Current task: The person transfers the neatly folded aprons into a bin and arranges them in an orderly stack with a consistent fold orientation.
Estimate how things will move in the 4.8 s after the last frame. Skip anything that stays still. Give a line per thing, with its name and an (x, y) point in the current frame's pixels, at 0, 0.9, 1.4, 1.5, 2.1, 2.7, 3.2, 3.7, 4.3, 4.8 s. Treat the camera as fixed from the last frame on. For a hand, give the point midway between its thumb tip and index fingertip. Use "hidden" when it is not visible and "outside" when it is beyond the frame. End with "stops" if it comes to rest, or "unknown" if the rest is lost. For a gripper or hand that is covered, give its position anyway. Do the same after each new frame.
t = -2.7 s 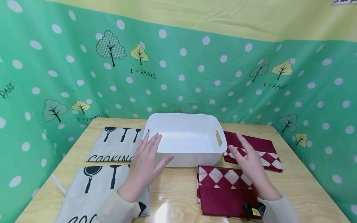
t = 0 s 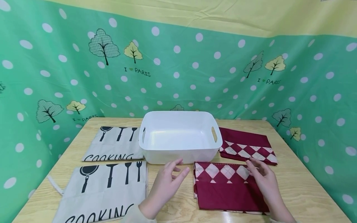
left hand: (184, 164) (189, 171) (192, 174) (193, 174) (198, 177) (197, 179) (197, 179) (197, 180) (197, 183) (199, 183)
right hand: (249, 160) (254, 166) (258, 166) (259, 166) (261, 168) (262, 174) stops

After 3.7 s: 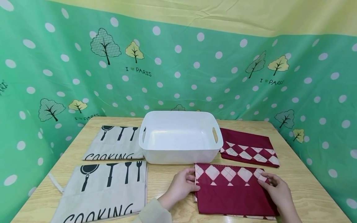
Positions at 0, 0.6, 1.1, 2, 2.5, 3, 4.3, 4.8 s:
folded maroon apron with diamond band: (233, 189) (232, 189) (232, 190) (230, 189) (229, 188) (227, 186) (224, 181) (220, 176)
left hand: (197, 181) (197, 184) (198, 184) (196, 183) (196, 181) (193, 179) (187, 174) (183, 167)
right hand: (261, 177) (261, 175) (261, 175) (259, 174) (258, 173) (255, 171) (254, 163) (251, 159)

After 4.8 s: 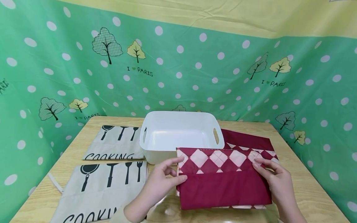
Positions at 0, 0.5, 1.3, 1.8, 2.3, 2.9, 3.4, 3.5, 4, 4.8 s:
folded maroon apron with diamond band: (222, 178) (217, 172) (212, 163) (209, 157) (202, 152) (196, 144) (192, 139) (192, 137) (189, 132) (186, 127)
left hand: (184, 168) (178, 163) (173, 154) (167, 147) (161, 142) (155, 134) (154, 129) (153, 128) (152, 122) (150, 119)
right hand: (252, 161) (248, 157) (244, 149) (240, 140) (236, 135) (232, 130) (228, 126) (228, 126) (224, 120) (219, 118)

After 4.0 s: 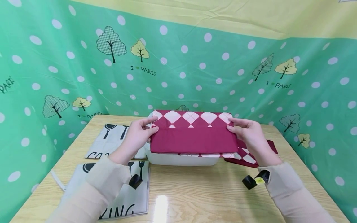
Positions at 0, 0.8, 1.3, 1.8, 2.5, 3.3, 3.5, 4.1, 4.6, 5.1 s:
folded maroon apron with diamond band: (192, 133) (190, 128) (188, 131) (187, 133) (184, 143) stops
left hand: (155, 122) (153, 119) (152, 121) (151, 123) (153, 124) (163, 122) (165, 123) (174, 132) (181, 143) (188, 153)
right hand: (227, 122) (223, 119) (220, 122) (217, 124) (219, 126) (223, 122) (224, 121) (239, 119) (250, 127) (254, 134)

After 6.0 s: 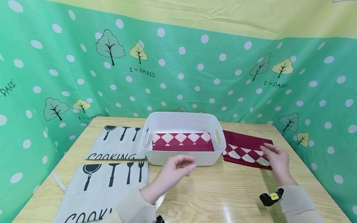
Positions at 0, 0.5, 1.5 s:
left hand: (194, 164) (195, 169) (196, 174)
right hand: (262, 145) (272, 148) (275, 157)

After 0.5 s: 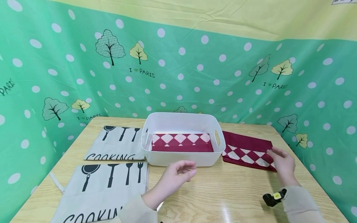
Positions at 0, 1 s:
right hand: (271, 148) (274, 157)

